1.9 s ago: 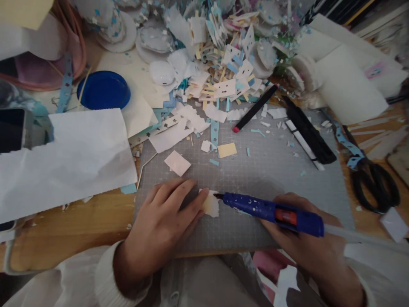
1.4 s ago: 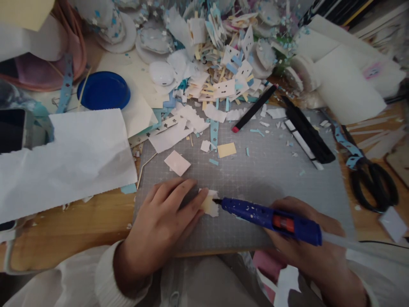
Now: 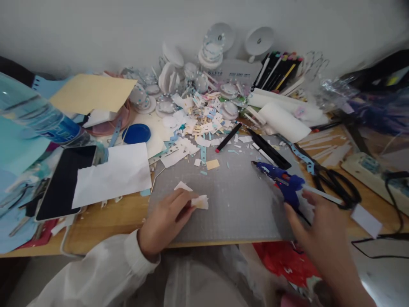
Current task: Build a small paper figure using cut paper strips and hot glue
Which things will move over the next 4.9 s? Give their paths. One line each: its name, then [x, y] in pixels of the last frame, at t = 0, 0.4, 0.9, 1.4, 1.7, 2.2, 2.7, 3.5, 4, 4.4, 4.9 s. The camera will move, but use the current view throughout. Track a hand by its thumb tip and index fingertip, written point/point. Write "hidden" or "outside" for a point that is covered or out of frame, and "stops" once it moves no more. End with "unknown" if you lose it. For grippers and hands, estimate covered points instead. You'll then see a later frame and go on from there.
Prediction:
small white and yellow paper piece: [200, 202] [192, 191] [190, 180] [194, 186] [194, 185] [193, 186] [192, 185] [191, 185] [188, 189] [186, 190] [184, 187]
left hand: [191, 207]/[199, 199] [188, 201]/[184, 182] [187, 186]/[185, 172] [192, 190]/[192, 179] [197, 193]/[196, 186] [198, 195]/[201, 189] [197, 192]/[198, 191] [196, 193]/[195, 199] [194, 191]/[191, 193] [196, 190]/[190, 193] [192, 186]/[189, 191]
right hand: [287, 206]/[299, 193] [251, 220]/[245, 220] [200, 178]/[198, 186] [200, 197]/[208, 203] [199, 193]/[202, 204] [200, 190]/[209, 202] [202, 195]/[204, 189] [200, 199]/[194, 192] [196, 203]/[192, 205] [195, 206]/[189, 208] [228, 168]/[228, 191]

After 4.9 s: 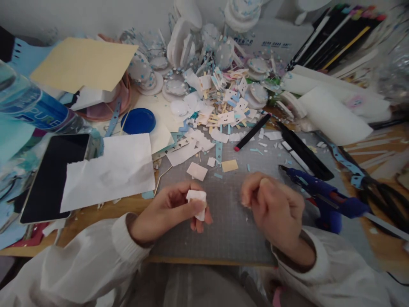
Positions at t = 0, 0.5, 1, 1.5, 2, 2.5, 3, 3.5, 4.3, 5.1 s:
small white and yellow paper piece: [196, 201] [202, 211] [206, 206] [210, 198] [209, 193] [185, 251] [182, 272] [195, 285] [232, 226] [205, 223]
torn white paper sheet: [112, 172] [112, 172] [112, 172] [112, 172] [112, 172] [112, 172] [112, 172] [112, 172] [146, 164] [159, 166]
black smartphone: [52, 177] [52, 177] [52, 177] [52, 177] [52, 177] [52, 177] [52, 177] [52, 177] [52, 177] [117, 165]
left hand: [208, 203]/[203, 206] [213, 218]/[211, 222] [208, 199]/[211, 210] [199, 192]/[201, 201] [196, 182]/[203, 198] [159, 251]/[178, 264] [167, 292]/[170, 283] [189, 284]/[187, 281] [134, 203]/[139, 179] [131, 178]/[98, 159]
right hand: [262, 183]/[259, 215] [216, 215]/[217, 217] [218, 207]/[234, 199] [223, 197]/[245, 197] [224, 195]/[243, 196] [248, 260]/[248, 270] [325, 283]/[295, 270] [209, 284]/[206, 270] [243, 233]/[243, 238] [212, 227]/[214, 237]

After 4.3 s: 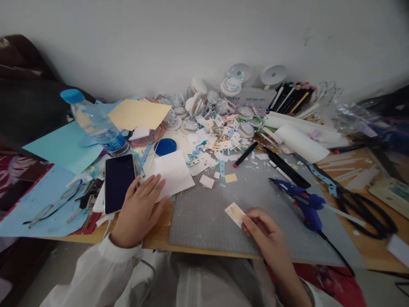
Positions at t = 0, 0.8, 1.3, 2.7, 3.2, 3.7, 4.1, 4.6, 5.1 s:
blue hot glue gun: [303, 197] [303, 197] [303, 197] [303, 197] [303, 197] [307, 198] [301, 216] [259, 230] [256, 225]
small white and yellow paper piece: [235, 214] [216, 217] [216, 217] [216, 218] [216, 216] stops
torn white paper sheet: [171, 175] [179, 177] stops
black smartphone: [120, 182] [148, 177] [150, 175] [113, 180] stops
left hand: [167, 198]/[169, 182] [163, 183]/[143, 169] [164, 172]/[142, 166] [128, 167]/[101, 165] unknown
right hand: [243, 217]/[244, 226] [221, 219]/[223, 230] [222, 221]/[223, 231] [221, 221]/[224, 232] [232, 224]/[233, 227] [298, 213]/[315, 208] [283, 228]/[295, 227] [256, 232]/[267, 234] [254, 231]/[262, 232]

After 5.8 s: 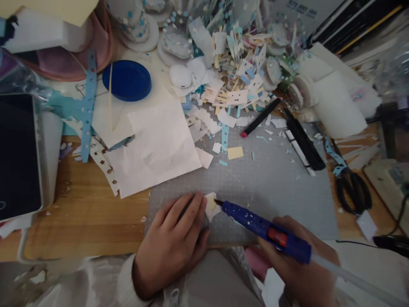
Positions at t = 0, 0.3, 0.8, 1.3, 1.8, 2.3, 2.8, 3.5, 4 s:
blue hot glue gun: [265, 230] [331, 223] [290, 192] stops
small white and yellow paper piece: [212, 206] [211, 207] [211, 208] [233, 301] [225, 265] [233, 273] [242, 278] [237, 249] [248, 261]
left hand: [205, 225]/[207, 200] [204, 228]/[207, 200] [201, 209]/[208, 204] [251, 294]/[224, 278] [224, 246]/[209, 245] [223, 245]/[223, 259] unknown
right hand: [261, 232]/[266, 224] [301, 220]/[312, 215] [293, 208]/[297, 193] outside [286, 245]/[244, 253] [274, 257]/[249, 268] [264, 263]/[260, 286] [250, 238]/[257, 262] [303, 259]/[270, 249]

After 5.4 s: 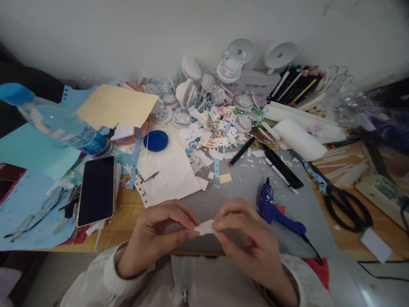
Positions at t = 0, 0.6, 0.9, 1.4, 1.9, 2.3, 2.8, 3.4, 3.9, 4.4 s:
blue hot glue gun: [270, 208] [270, 208] [270, 208] [270, 208] [270, 208] [270, 208] [270, 208] [270, 208] [270, 208] [300, 209]
small white and yellow paper piece: [206, 228] [207, 223] [201, 221] [212, 223] [197, 223] [198, 224] [198, 223] [194, 224] [186, 209] [188, 206]
left hand: [198, 231]/[197, 233] [202, 236]/[199, 212] [197, 238]/[195, 214] [200, 240]/[198, 206] [205, 232]/[202, 214] [200, 230]/[204, 216] [196, 229]/[204, 217] [201, 230]/[199, 216] [194, 211]/[189, 202] [194, 212]/[193, 196]
right hand: [218, 231]/[214, 231] [222, 241]/[206, 234] [231, 249]/[221, 232] [222, 225]/[219, 225] [217, 236]/[215, 226] [212, 232]/[213, 234] [208, 227]/[210, 229] [232, 221]/[224, 227] [279, 228]/[280, 214] [289, 224]/[288, 212]

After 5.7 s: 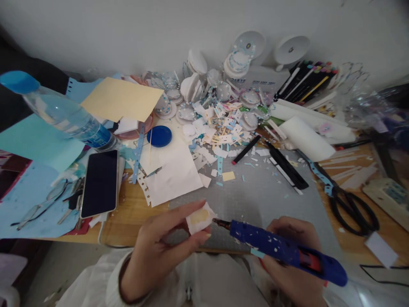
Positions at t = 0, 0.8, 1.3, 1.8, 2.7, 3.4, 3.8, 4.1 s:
blue hot glue gun: [284, 250] [283, 208] [271, 207] [271, 207] [271, 207] [271, 207] [268, 208] [298, 212]
small white and yellow paper piece: [200, 218] [197, 209] [203, 216] [205, 221] [202, 214] [213, 222] [209, 199] [214, 200]
left hand: [203, 233]/[203, 201] [199, 219]/[203, 198] [208, 230]/[205, 200] [210, 240]/[208, 204] [209, 230]/[209, 204] [212, 218]/[218, 220] [205, 188]/[195, 214] [209, 192]/[200, 205]
right hand: [258, 236]/[273, 228] [286, 222]/[286, 206] [241, 239]/[240, 235] [222, 236]/[225, 227] [218, 233]/[210, 224] [247, 231]/[249, 225] [277, 223]/[284, 207] [297, 231]/[301, 220]

